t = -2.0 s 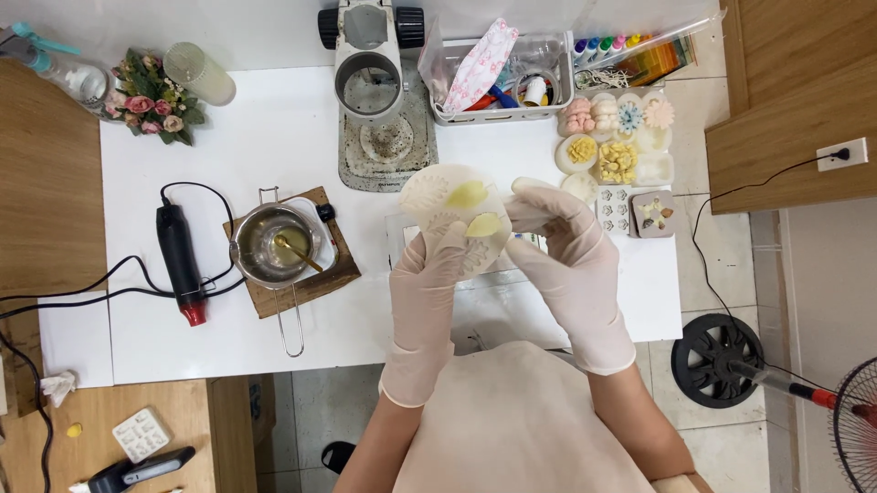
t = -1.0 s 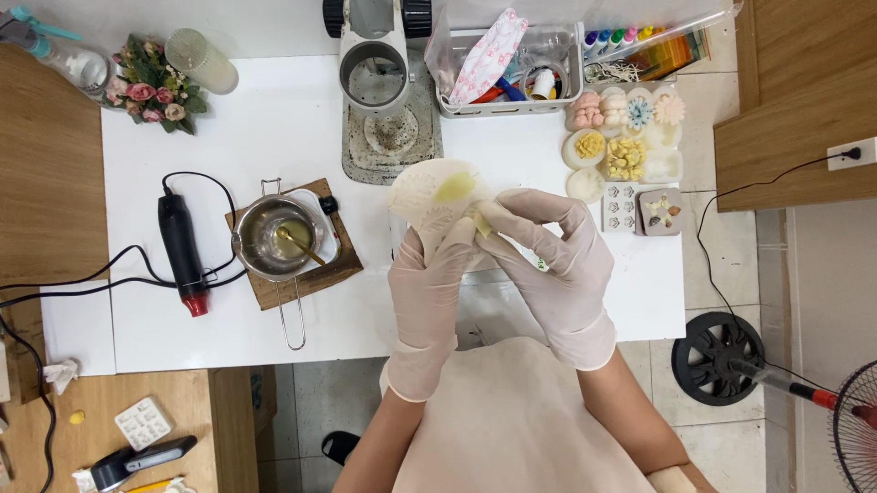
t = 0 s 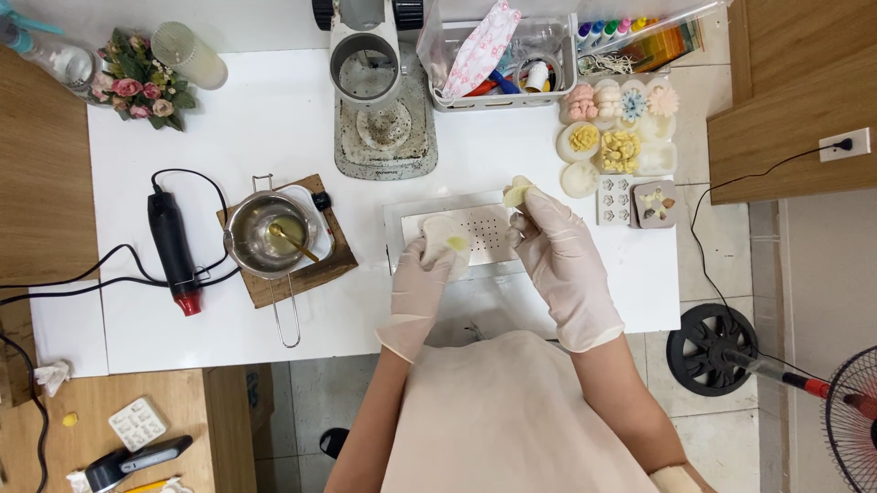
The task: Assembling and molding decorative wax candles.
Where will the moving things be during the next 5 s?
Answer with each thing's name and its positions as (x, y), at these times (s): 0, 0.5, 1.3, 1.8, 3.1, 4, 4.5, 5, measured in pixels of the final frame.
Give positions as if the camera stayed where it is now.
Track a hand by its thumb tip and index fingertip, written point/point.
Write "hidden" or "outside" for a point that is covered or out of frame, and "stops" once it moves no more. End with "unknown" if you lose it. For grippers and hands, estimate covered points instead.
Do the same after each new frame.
pale yellow wax petal: (514, 196) (513, 197) (477, 250) (478, 256) (452, 226) stops
left hand: (449, 254)/(427, 238) (446, 254)/(419, 225) (439, 240)/(480, 221) (457, 244)/(477, 225) (433, 227)/(440, 210) (438, 224)/(440, 207) stops
right hand: (535, 196)/(518, 186) (533, 196)/(517, 183) (486, 268)/(489, 237) (475, 287)/(486, 235) (472, 261)/(467, 214) (469, 264)/(463, 216) (459, 268)/(461, 213) (460, 263)/(463, 210)

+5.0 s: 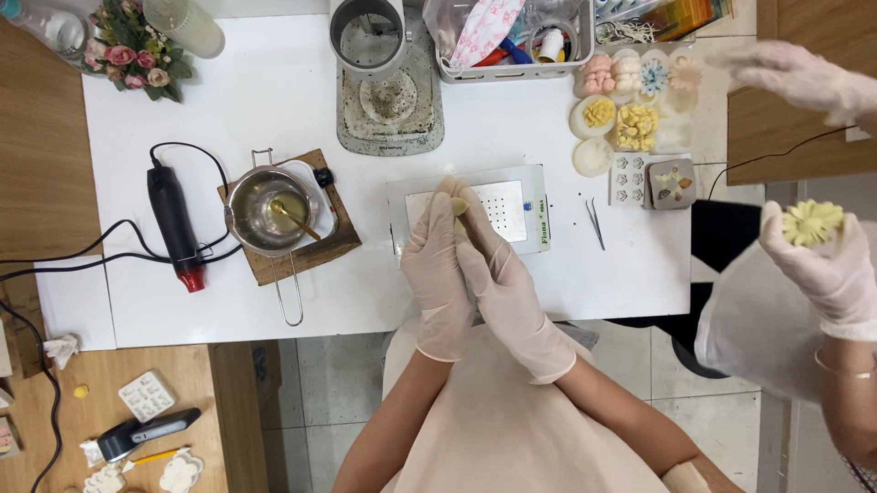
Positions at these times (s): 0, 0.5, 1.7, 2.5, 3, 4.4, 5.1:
pale yellow wax petal: (458, 205) (459, 206) (455, 209) (459, 207) (457, 205) (479, 213) (476, 218)
left hand: (440, 205)/(448, 185) (444, 205)/(449, 188) (441, 206)/(448, 188) (427, 204)/(458, 187) (425, 204)/(458, 186) (460, 214)/(472, 198) (462, 213)/(469, 197)
right hand: (461, 249)/(466, 193) (458, 251)/(469, 191) (460, 256)/(466, 194) (461, 251)/(470, 192) (461, 250)/(470, 193) (497, 208)/(485, 207) (492, 214)/(485, 215)

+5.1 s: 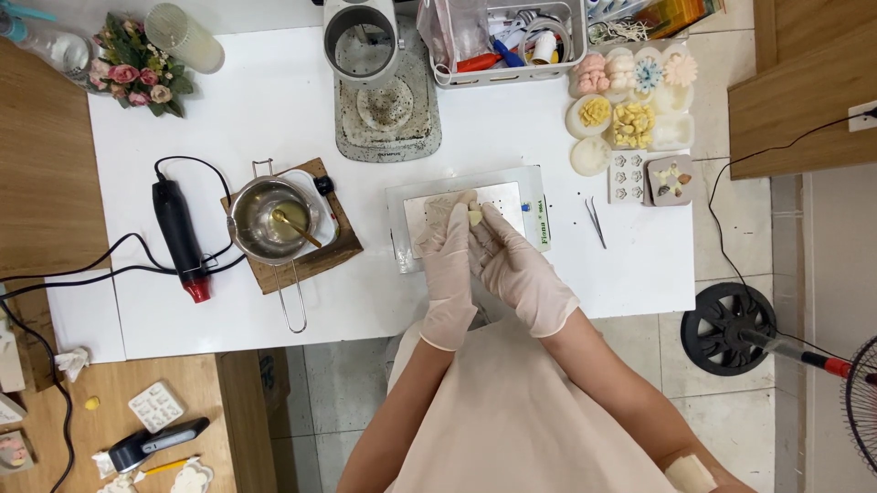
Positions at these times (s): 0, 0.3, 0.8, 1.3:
pale yellow wax petal: (474, 216) (475, 217) (474, 216) (505, 198)
left hand: (459, 212)/(467, 195) (463, 212)/(471, 194) (457, 209)/(471, 193) (425, 217)/(437, 198)
right hand: (490, 212)/(483, 213) (486, 210)/(483, 209) (487, 209)/(482, 209) (516, 190)/(511, 185)

